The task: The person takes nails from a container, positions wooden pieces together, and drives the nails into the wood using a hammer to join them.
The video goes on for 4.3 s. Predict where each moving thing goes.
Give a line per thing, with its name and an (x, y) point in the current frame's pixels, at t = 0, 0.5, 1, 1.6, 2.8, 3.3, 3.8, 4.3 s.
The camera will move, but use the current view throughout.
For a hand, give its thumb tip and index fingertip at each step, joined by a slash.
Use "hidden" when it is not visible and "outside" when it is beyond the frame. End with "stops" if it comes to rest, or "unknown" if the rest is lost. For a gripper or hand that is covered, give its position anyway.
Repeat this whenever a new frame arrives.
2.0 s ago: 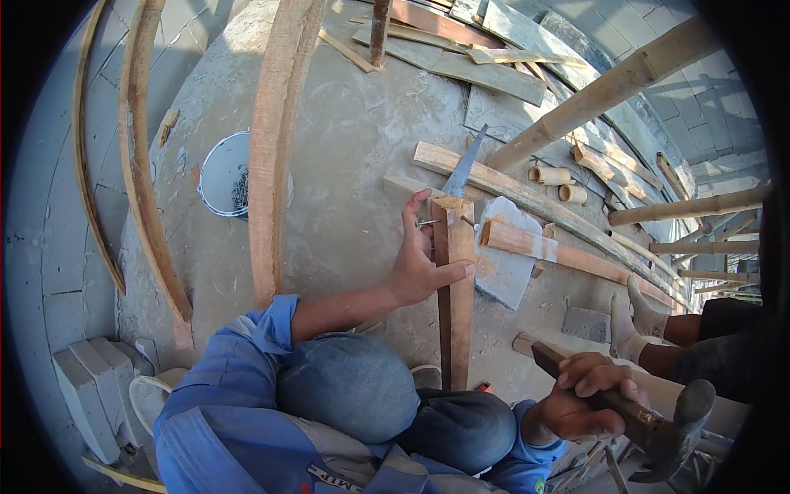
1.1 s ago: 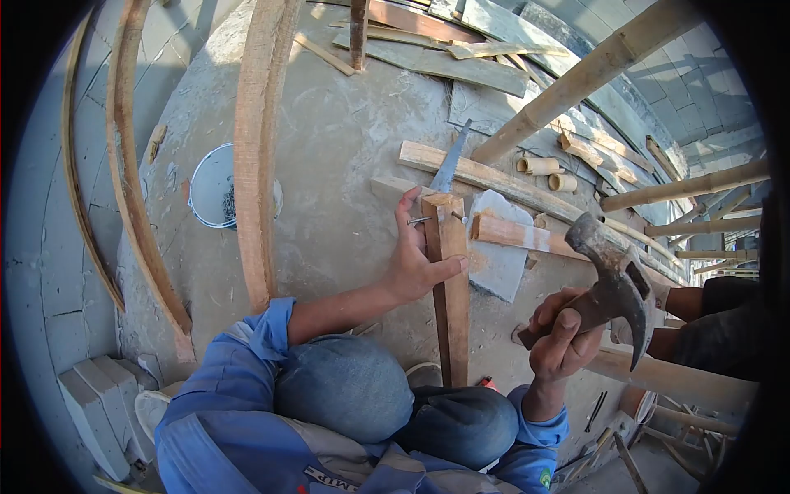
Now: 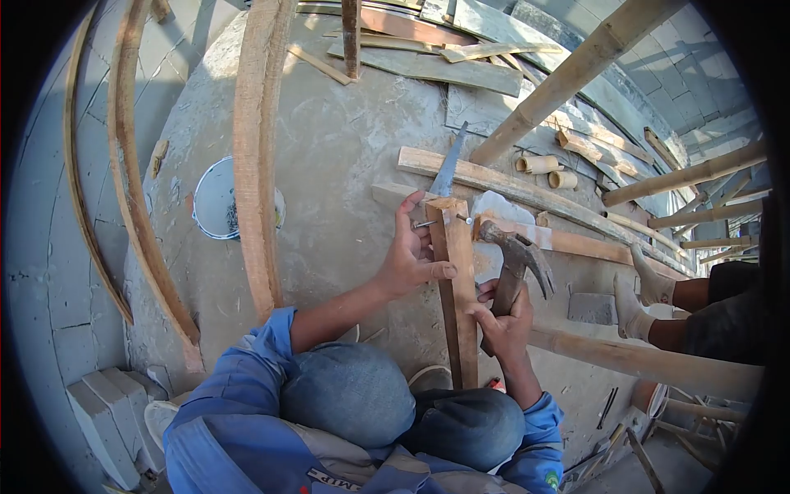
claw hammer: (511, 274) (480, 276) (476, 276) (472, 276) (621, 389) (649, 397) (642, 381) (490, 255)
left hand: (453, 263)/(421, 193) (430, 224)/(434, 193) (426, 214)/(424, 193) (421, 251)/(382, 201) (461, 279)/(401, 211) stops
right hand: (467, 304)/(492, 286) (452, 303)/(466, 282) (446, 305)/(460, 284) (445, 310)/(460, 284) (582, 394)/(600, 351) (640, 402)/(636, 343) (615, 374)/(619, 323) (507, 303)/(517, 287)

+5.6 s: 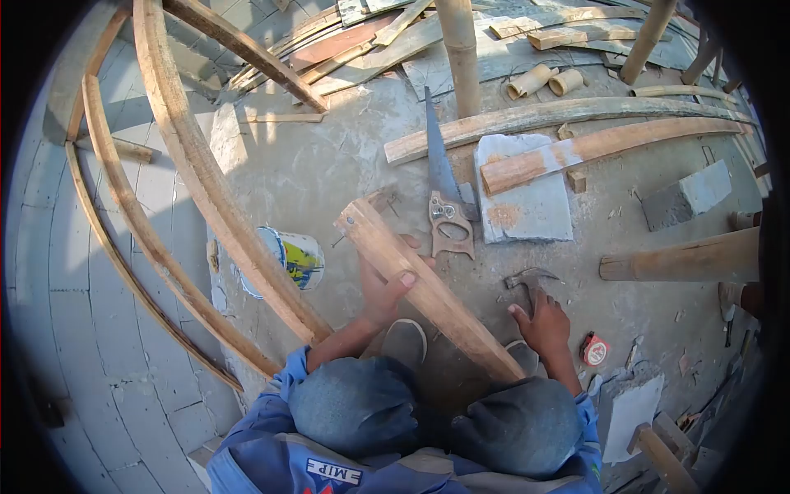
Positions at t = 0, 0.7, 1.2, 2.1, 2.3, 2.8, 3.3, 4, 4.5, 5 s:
nailed wooden frame: (426, 290) (470, 242) (467, 243) (483, 247) (482, 246) (474, 244) (469, 244) (456, 234) (455, 233) (480, 229)
left hand: (408, 275)/(394, 234) (407, 174)/(389, 149) (411, 178)/(389, 159) (418, 203)/(411, 163) (414, 197)/(411, 165) (403, 190)/(403, 165) (384, 235)/(370, 198) (270, 268)/(273, 267) (279, 263)/(281, 260) (255, 264)/(255, 267)
right hand: (505, 315)/(528, 301) (495, 341)/(490, 304) (492, 341)/(489, 310) (505, 315)/(504, 283) (502, 310)/(509, 283) (493, 319)/(502, 288) (483, 330)/(495, 287) (478, 318)/(479, 285) (482, 311)/(475, 284) (525, 267)/(490, 271)

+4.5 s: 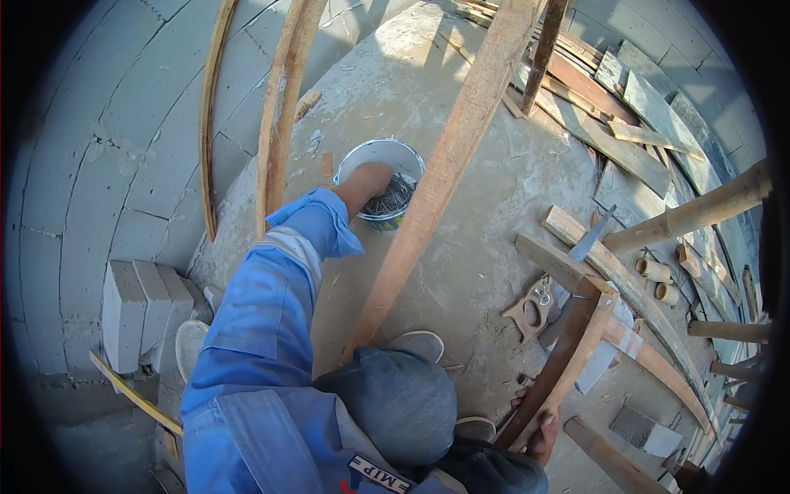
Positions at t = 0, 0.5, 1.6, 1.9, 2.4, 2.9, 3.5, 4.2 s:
nailed wooden frame: (571, 348) (573, 351) (577, 354) (575, 351) (573, 353) (579, 349) (580, 373) (576, 369)
steel nail: hidden hidden hidden hidden hidden (365, 165) (579, 297) (579, 296)
left hand: (378, 185)/(379, 182) (373, 174)/(368, 174) (389, 185)/(397, 186) (389, 191)/(396, 191) (405, 194)/(406, 191) (351, 166)/(352, 166) (571, 304)/(575, 295) (577, 302)/(580, 297)
right hand: (551, 418)/(539, 383) (578, 404)/(546, 378) (585, 391)/(567, 368) (592, 367)/(582, 346) (586, 362)/(580, 343) (589, 364)/(583, 333) (588, 383)/(580, 356) (575, 378)/(563, 357)

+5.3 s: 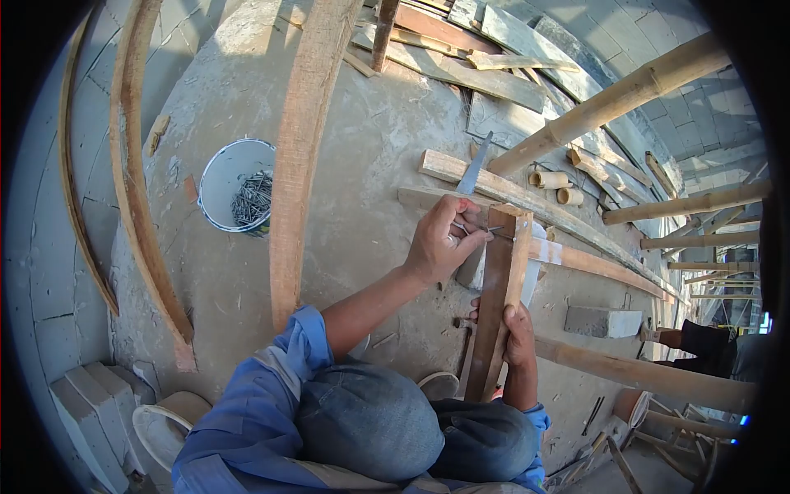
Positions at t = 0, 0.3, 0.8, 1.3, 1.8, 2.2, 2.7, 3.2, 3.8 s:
claw hammer: (468, 342) (468, 342) (468, 342) (468, 342) (468, 342) (478, 346) (478, 339) (567, 325) (624, 394)
nailed wooden frame: (499, 290) (498, 289) (502, 291) (516, 293) (492, 303) (479, 310) stops
steel nail: (475, 230) (477, 226) (481, 230) (487, 233) (467, 206) (467, 207) (493, 245) (507, 259) (507, 265)
left hand: (486, 238)/(475, 211) (485, 236)/(473, 214) (483, 237)/(478, 227) (473, 238)/(471, 230) (448, 221)/(447, 203) (444, 218)/(445, 207) (464, 249)/(474, 239) (475, 251)/(487, 243) (480, 256)/(486, 244)
right hand: (510, 309)/(488, 292) (511, 308)/(487, 294) (510, 308)/(488, 292) (502, 316)/(512, 280) (513, 309)/(498, 287) (478, 344)/(493, 346) (469, 359)/(483, 354) (543, 351)/(559, 334) (580, 390)/(639, 370)

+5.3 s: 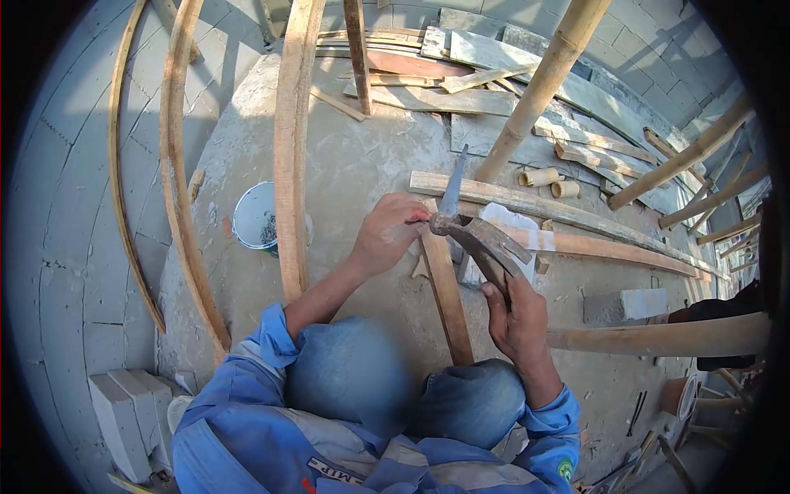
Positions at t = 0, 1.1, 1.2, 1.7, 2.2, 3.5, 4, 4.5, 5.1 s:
claw hammer: (490, 259) (488, 261) (537, 273) (527, 262) (500, 257) (498, 255) (562, 267) (509, 252) (497, 253)
left hand: (425, 231)/(426, 218) (432, 223)/(424, 216) (429, 224)/(423, 217) (432, 233)/(415, 197) (424, 238)/(426, 194) (441, 206)/(433, 199) stops
right hand: (487, 289)/(494, 260) (491, 286)/(497, 272) (515, 297)/(522, 280) (509, 283)/(516, 273) (503, 289)/(510, 275) (506, 290)/(514, 272) (522, 291)/(533, 272) (509, 294)/(519, 275) (490, 277)/(499, 263)

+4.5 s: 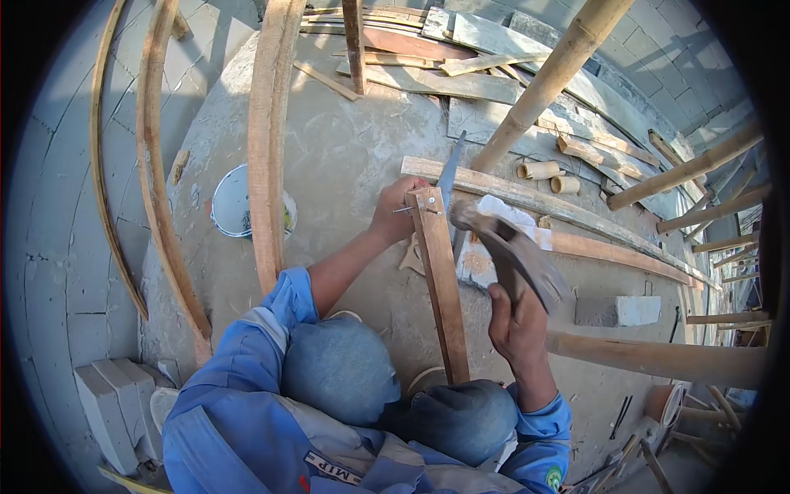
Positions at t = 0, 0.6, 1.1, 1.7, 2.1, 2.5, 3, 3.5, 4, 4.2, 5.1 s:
claw hammer: (509, 262) (494, 260) (493, 255) (621, 363) (607, 311) (580, 285) (530, 258) (497, 249) (483, 254) (495, 284) (459, 330)
nailed wooden frame: (441, 282) (439, 280) (441, 279) (438, 279) (437, 279) (436, 279) (436, 282) (431, 279) (432, 278) (432, 279) (487, 262)
left hand: (432, 205)/(425, 196) (431, 202)/(423, 191) (432, 203)/(425, 193) (430, 205)/(422, 194) (429, 204)/(422, 193) (431, 206)/(423, 195) (428, 206)/(422, 195) (426, 204)/(417, 195) (425, 198)/(419, 189) (425, 201)/(419, 191) (434, 215)/(417, 159)
right hand: (505, 308)/(517, 287) (484, 285)/(495, 270) (485, 285)/(497, 272) (560, 346)/(580, 309) (550, 311)/(559, 284) (532, 294)/(544, 267) (501, 279)/(513, 262) (479, 273)/(490, 260) (468, 273)/(477, 261) (479, 300)/(481, 307) (470, 332)/(475, 310)

